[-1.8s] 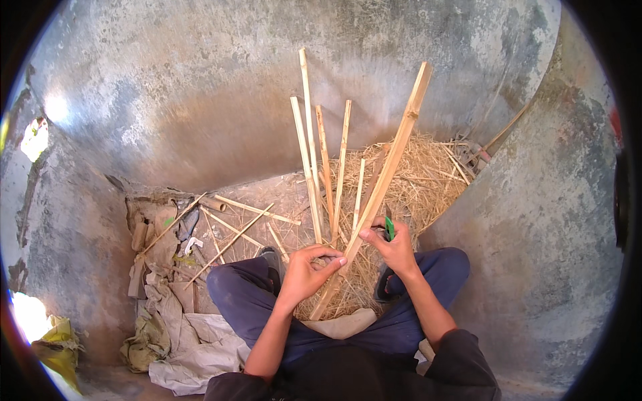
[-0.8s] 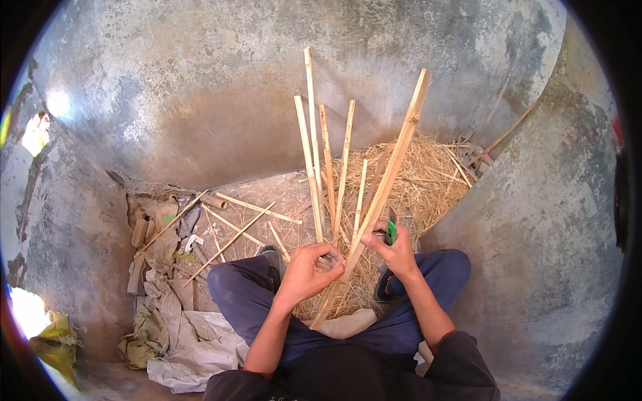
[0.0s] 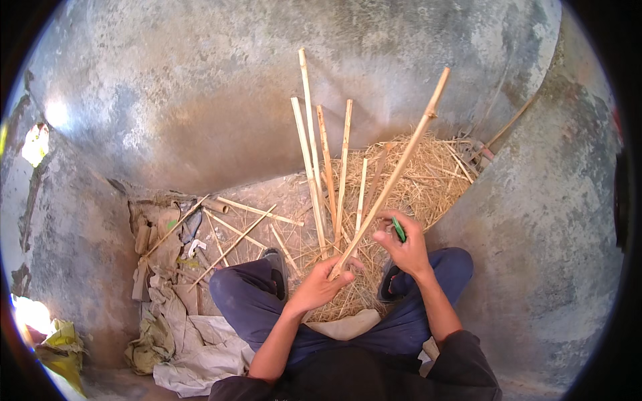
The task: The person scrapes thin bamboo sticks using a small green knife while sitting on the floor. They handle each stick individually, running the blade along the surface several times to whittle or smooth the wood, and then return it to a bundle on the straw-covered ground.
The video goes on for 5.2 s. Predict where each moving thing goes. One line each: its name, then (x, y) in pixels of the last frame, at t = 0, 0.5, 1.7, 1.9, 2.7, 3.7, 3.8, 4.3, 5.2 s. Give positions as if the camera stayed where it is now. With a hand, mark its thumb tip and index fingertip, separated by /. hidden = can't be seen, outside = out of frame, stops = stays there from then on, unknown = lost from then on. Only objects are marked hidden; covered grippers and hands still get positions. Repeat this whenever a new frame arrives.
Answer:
wide split bamboo slat: (391, 185) (392, 174) (395, 186) (397, 197) (395, 213) (393, 219) (394, 218) (388, 226) (316, 239)
green utility knife: (398, 230) (381, 243) (384, 238) (392, 230) (429, 193) (442, 184) (441, 184) (452, 170) (400, 163)
left hand: (353, 270)/(359, 266) (351, 264)/(352, 257) (356, 269)/(348, 260) (358, 270)/(350, 267) (346, 278)/(344, 280) (342, 289)/(334, 287) (343, 286)/(332, 283) (329, 291)/(322, 302) (279, 300)/(272, 306)
right hand: (377, 232)/(378, 221) (375, 252)/(377, 233) (381, 244)/(384, 226) (388, 234)/(393, 219) (424, 196)/(429, 188) (434, 184)/(438, 181) (434, 184)/(436, 183) (446, 169)/(450, 164) (431, 138)/(435, 138)

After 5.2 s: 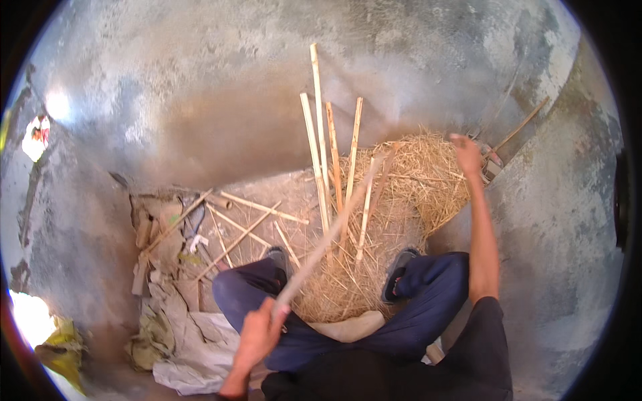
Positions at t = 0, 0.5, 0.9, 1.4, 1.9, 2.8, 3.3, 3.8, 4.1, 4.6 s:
wide split bamboo slat: (326, 241) (287, 197) (337, 206) (315, 163) (271, 155) (230, 178) (241, 211) (266, 238) (280, 258) (276, 268)
green utility knife: (414, 165) (385, 161) (394, 166) (414, 164) (420, 166) (415, 169) (354, 212) (375, 201) (372, 208) (350, 231)
thin bamboo sliver: hidden hidden hidden (363, 164) (352, 170) (329, 173) (292, 145) (297, 97) (286, 153) (342, 179)
left hand: (288, 302)/(280, 308) (260, 267)/(258, 273) (298, 273)/(293, 276) (295, 247)/(297, 254) (278, 224)/(290, 232) (258, 201)/(266, 201) (297, 210)/(295, 206) (311, 268)/(304, 248) (279, 270)/(264, 248) (287, 266)/(272, 274)
right hand: (443, 141)/(447, 140) (367, 154)/(362, 158) (375, 158)/(369, 158) (399, 148)/(395, 153) (405, 147)/(402, 154) (397, 154)/(386, 153) (344, 220)/(346, 209) (376, 205)/(371, 201) (373, 217)/(373, 210) (355, 231)/(342, 221)

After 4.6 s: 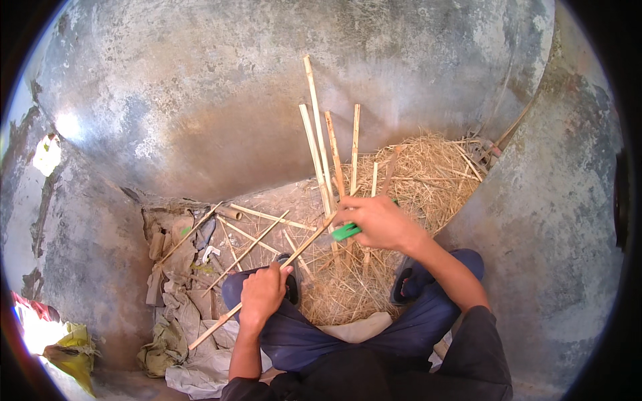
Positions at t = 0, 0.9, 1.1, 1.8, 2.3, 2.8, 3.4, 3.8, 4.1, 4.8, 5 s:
wide split bamboo slat: (278, 271) (287, 255) (291, 250) (294, 259) (262, 248) (266, 250) (332, 236) (344, 245) (346, 250) stops
green utility knife: (346, 232) (337, 223) (339, 219) (349, 228) (348, 208) (396, 183) (369, 235) (368, 239) (382, 226) (380, 217) (380, 217)
thin bamboo sliver: (337, 183) (447, 232) (439, 221) (439, 209) (439, 163) (436, 132) hidden hidden hidden hidden hidden
left hand: (289, 268)/(276, 277) (286, 266)/(269, 274) (286, 268)/(269, 274) (282, 276)/(264, 280) (256, 262)/(243, 276) (260, 267)/(257, 284) (317, 269)/(314, 286) (332, 272)/(321, 283) (334, 276)/(325, 287) (331, 274)/(324, 283) (330, 273)/(320, 284)
right hand: (351, 231)/(338, 222) (333, 230)/(336, 222) (334, 230)/(331, 226) (340, 247)/(346, 248) (339, 219)/(334, 212) (396, 190)/(399, 187) (364, 244)/(369, 230) (361, 246)/(367, 233) (375, 232)/(382, 222) (374, 223)/(380, 215) (374, 222)/(381, 212)

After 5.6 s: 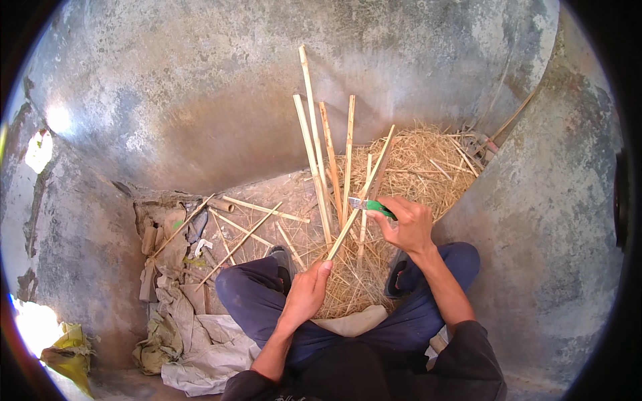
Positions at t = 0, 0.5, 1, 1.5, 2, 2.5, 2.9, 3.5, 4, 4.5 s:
wide split bamboo slat: (338, 244) (339, 233) (348, 222) (349, 230) (348, 233) (337, 241) (322, 257) (339, 253) (341, 256) (331, 250)
green utility knife: (375, 207) (379, 196) (382, 194) (384, 200) (386, 199) (385, 191) (428, 151) (372, 230) (375, 225) (403, 201)
left hand: (330, 265)/(324, 274) (332, 255)/(321, 265) (335, 244)/(328, 263) (335, 249)/(333, 274) (332, 260)/(331, 280) (323, 258)/(317, 283) (308, 276)/(303, 298) (329, 271)/(324, 288) (330, 273)/(327, 290) (321, 277)/(312, 289)
right hand: (372, 213)/(379, 202) (372, 200)/(380, 191) (377, 201)/(384, 190) (379, 206)/(386, 196) (382, 204)/(390, 192) (380, 195)/(383, 186) (423, 149)/(429, 152) (366, 236)/(372, 225) (373, 225)/(380, 215) (392, 199)/(394, 193)

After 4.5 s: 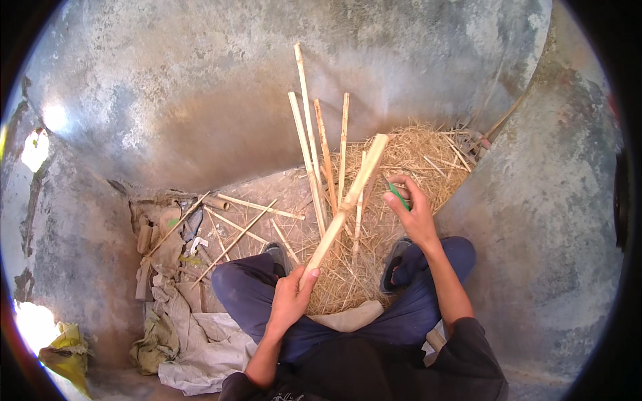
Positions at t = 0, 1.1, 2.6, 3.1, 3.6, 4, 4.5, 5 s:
wide split bamboo slat: (326, 244) (341, 246) (330, 255) (330, 262) (330, 252) (340, 253) (334, 266) (336, 251)
green utility knife: (397, 194) (402, 213) (372, 225) (396, 191) (392, 208) (368, 233) (436, 167) (362, 242)
left hand: (316, 271)/(308, 283) (330, 265)/(326, 277) (324, 270)/(317, 282) (325, 278)/(316, 287) (316, 265)/(317, 286) (330, 266)/(326, 287) (321, 283)/(318, 303) (327, 262)/(328, 285)
right hand: (387, 192)/(388, 186) (395, 218)/(399, 209) (367, 231)/(371, 220) (393, 198)/(402, 194) (387, 212)/(390, 206) (362, 240)/(368, 230) (430, 167)/(431, 169) (358, 250)/(363, 240)

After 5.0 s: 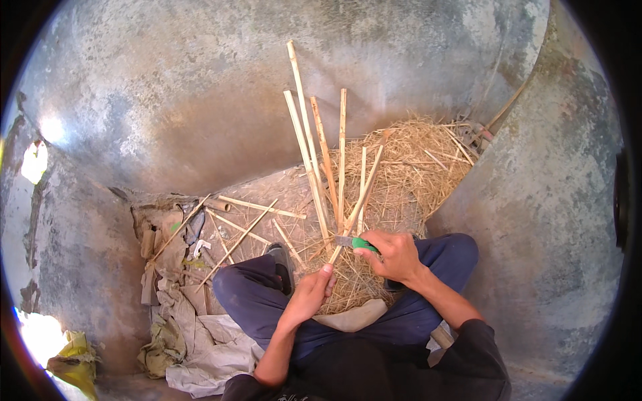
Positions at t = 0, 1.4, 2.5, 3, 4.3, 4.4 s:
wide split bamboo slat: (336, 253) (315, 246) (333, 267) (331, 268) (333, 252) (332, 253)
green utility knife: (362, 244) (391, 212) (379, 229) (402, 223) (364, 240) (361, 241)
left hand: (327, 265)/(329, 287) (314, 265)/(304, 278) (335, 272)/(327, 276) (332, 272)/(325, 279) (330, 262)/(322, 269) (331, 261)/(321, 267)
right hand: (357, 251)/(363, 241) (378, 213)/(380, 206) (362, 232)/(367, 225) (381, 238)/(385, 236) (358, 248)/(364, 236) (356, 249)/(363, 238)

